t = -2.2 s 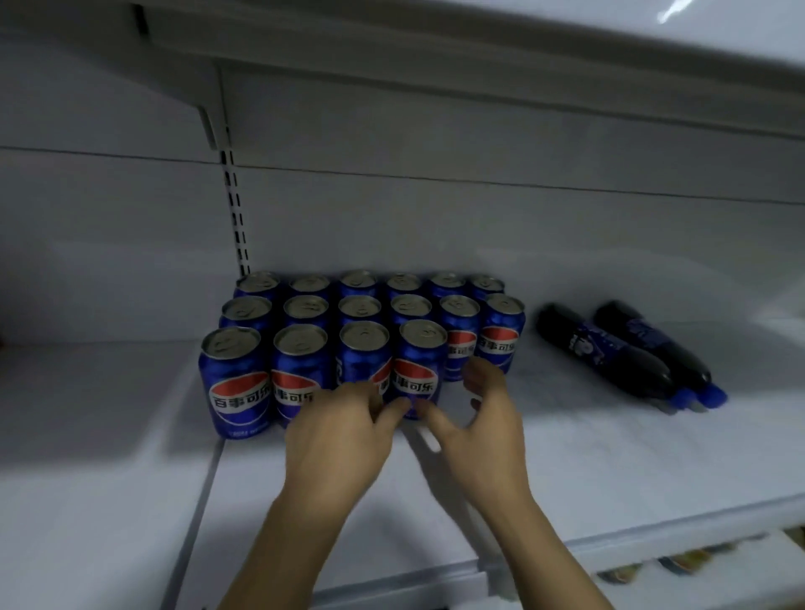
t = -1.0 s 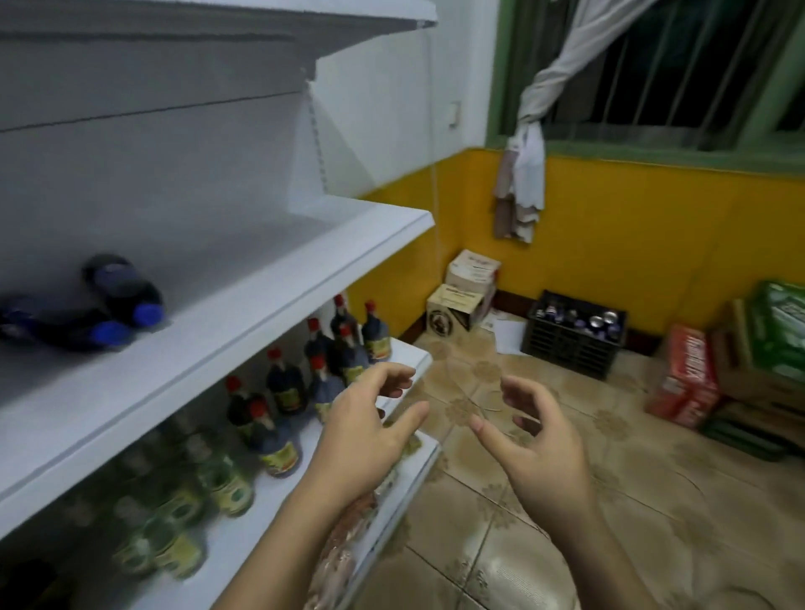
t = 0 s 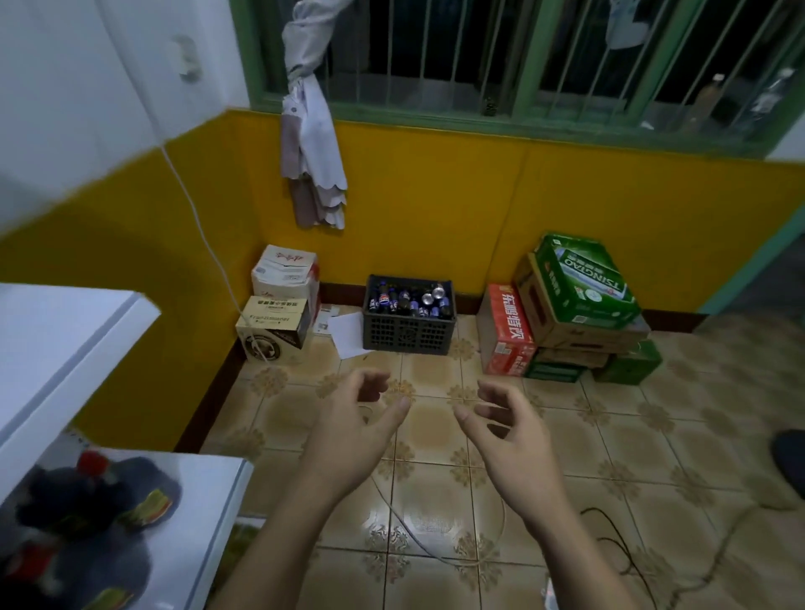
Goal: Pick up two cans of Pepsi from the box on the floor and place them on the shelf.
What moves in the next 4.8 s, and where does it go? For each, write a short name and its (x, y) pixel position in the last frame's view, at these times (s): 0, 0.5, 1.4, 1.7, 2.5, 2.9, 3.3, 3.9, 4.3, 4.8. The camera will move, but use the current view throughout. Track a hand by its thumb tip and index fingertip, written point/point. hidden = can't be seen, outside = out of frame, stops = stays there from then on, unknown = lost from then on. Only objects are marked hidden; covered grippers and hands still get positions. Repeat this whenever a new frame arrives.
blue Pepsi can: (428, 299) (428, 299) (428, 299) (428, 299) (428, 299) (428, 299) (428, 299) (427, 298) (435, 263) (432, 194)
blue Pepsi can: (439, 293) (439, 293) (439, 293) (439, 293) (439, 293) (439, 293) (439, 293) (439, 291) (451, 262) (448, 192)
left hand: (408, 392)/(394, 369) (470, 288)/(463, 283) (447, 224)/(449, 229) (438, 211)/(440, 219) (435, 236)/(437, 242) (428, 272)/(431, 280) (425, 290)/(427, 297) (428, 287)/(432, 293) (438, 253)/(440, 259) (447, 181)/(436, 191)
right hand: (460, 402)/(476, 378) (512, 293)/(520, 284) (487, 220)/(492, 223) (475, 210)/(479, 215) (459, 231)/(462, 236) (447, 264)/(451, 269) (436, 283)/(444, 287) (439, 284)/(438, 289) (453, 254)/(450, 261) (455, 183)/(448, 190)

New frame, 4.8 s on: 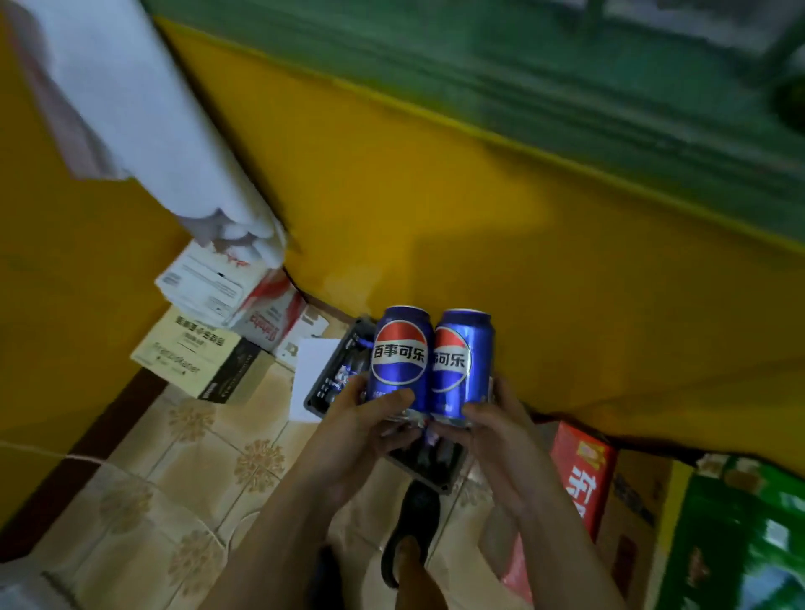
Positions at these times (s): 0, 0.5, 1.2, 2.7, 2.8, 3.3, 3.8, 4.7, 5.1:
blue Pepsi can: (401, 361) outside hidden hidden hidden hidden hidden hidden hidden
blue Pepsi can: (460, 366) outside hidden hidden hidden hidden hidden hidden hidden
left hand: (415, 406)/(402, 374) outside unknown
right hand: (455, 408)/(455, 369) outside unknown

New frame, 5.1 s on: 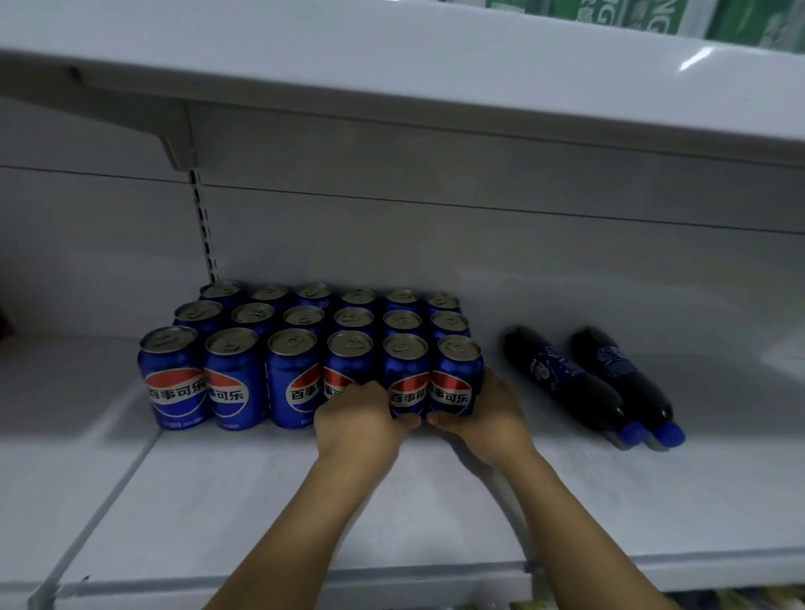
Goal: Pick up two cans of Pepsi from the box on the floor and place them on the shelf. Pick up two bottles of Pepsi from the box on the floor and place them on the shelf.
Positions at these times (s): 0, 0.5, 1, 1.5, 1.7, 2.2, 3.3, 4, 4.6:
left hand: (421, 410)/(381, 405) (442, 446)/(428, 415) (767, 597)/(751, 548) outside outside outside outside outside outside
right hand: (421, 420)/(459, 370) (479, 457)/(513, 406) outside outside unknown

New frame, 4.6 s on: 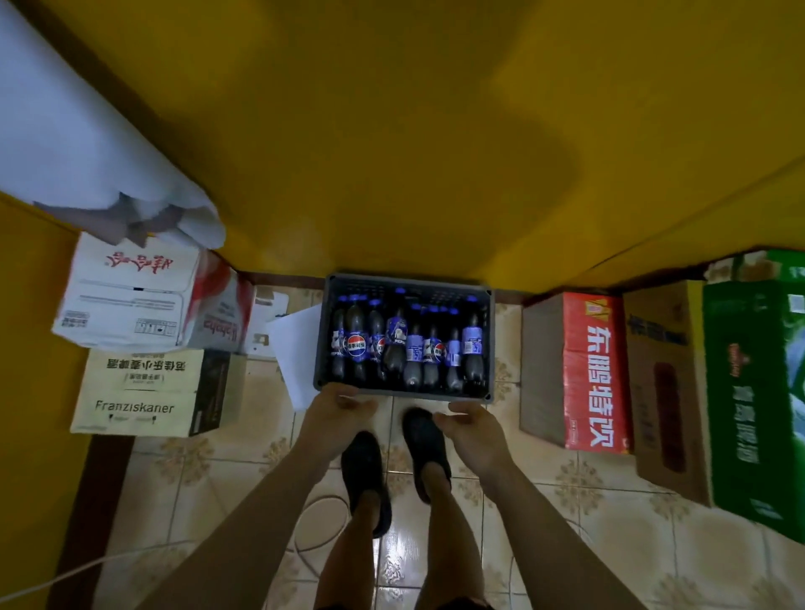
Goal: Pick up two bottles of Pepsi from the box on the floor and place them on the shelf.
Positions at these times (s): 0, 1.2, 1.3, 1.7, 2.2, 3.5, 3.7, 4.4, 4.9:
Pepsi bottle with blue cap: (396, 335) (395, 331) (393, 331) (383, 334) (347, 297) hidden hidden hidden hidden
Pepsi bottle with blue cap: (414, 348) (412, 343) (413, 344) (416, 339) (416, 302) hidden hidden hidden hidden
left hand: (373, 404)/(366, 398) (405, 340)/(399, 339) (402, 342)/(395, 339) (397, 346)/(386, 339) (370, 334)/(346, 315) unknown
right hand: (436, 415)/(445, 409) (394, 369)/(425, 350) (395, 369)/(424, 354) (414, 355)/(409, 355) (417, 388)/(398, 324) unknown

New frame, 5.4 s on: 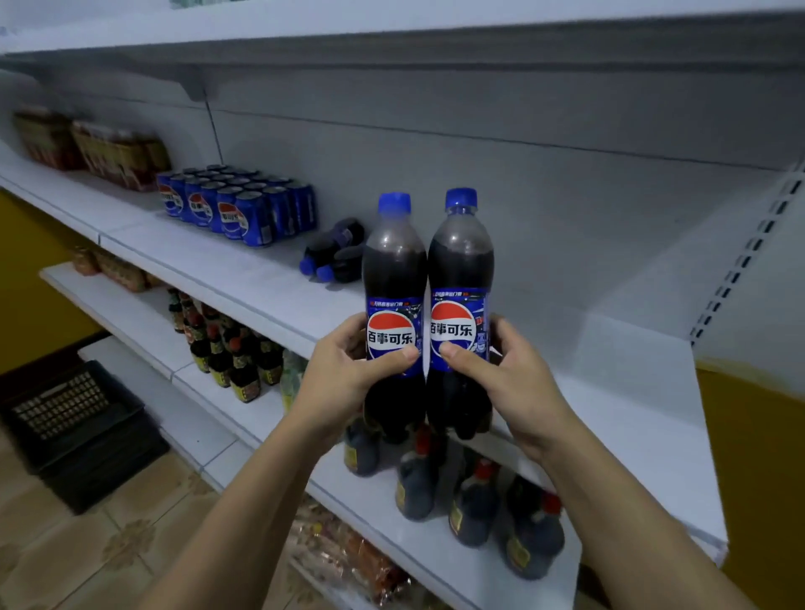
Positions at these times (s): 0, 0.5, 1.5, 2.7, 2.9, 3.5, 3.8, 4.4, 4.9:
Pepsi bottle with blue cap: (394, 321) (390, 249) (421, 213) (413, 207) stops
Pepsi bottle with blue cap: (459, 317) (438, 252) (454, 221) (441, 214) stops
Pepsi bottle with cartoon label: (331, 245) (331, 245) (331, 245) (334, 251) (330, 235) (350, 197) stops
Pepsi bottle with blue cap: (345, 265) (345, 265) (345, 265) (357, 253) (353, 235) (365, 197) (369, 198) stops
left hand: (415, 357)/(400, 318) (404, 279)/(394, 244) (419, 239)/(418, 214) (324, 248)/(351, 236) (322, 238)/(341, 214) (350, 203)/(348, 190) (351, 206)/(340, 196) (396, 236)/(393, 227) (408, 237)/(394, 236)
right hand: (442, 347)/(457, 313) (415, 276)/(441, 251) (431, 246)/(465, 228) (370, 261)/(362, 242) (357, 245)/(369, 227) (357, 211)/(383, 197) (358, 213)/(384, 201) (428, 237)/(461, 234) (421, 247)/(448, 238)

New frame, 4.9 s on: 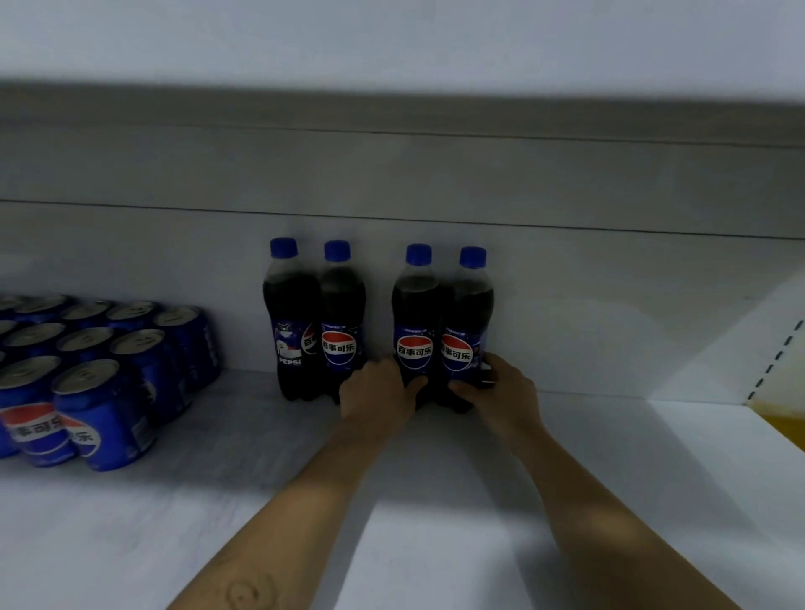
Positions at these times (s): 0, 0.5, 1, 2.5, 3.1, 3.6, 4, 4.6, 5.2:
Pepsi bottle with blue cap: (415, 330) (388, 328) (373, 327) hidden hidden hidden hidden hidden hidden
Pepsi bottle with blue cap: (465, 331) (436, 328) (421, 329) hidden hidden hidden hidden hidden hidden
left hand: (422, 373)/(388, 369) (395, 375)/(370, 382) (395, 419)/(392, 388) unknown
right hand: (446, 383)/(469, 355) (420, 381)/(449, 351) (422, 398)/(451, 362) unknown

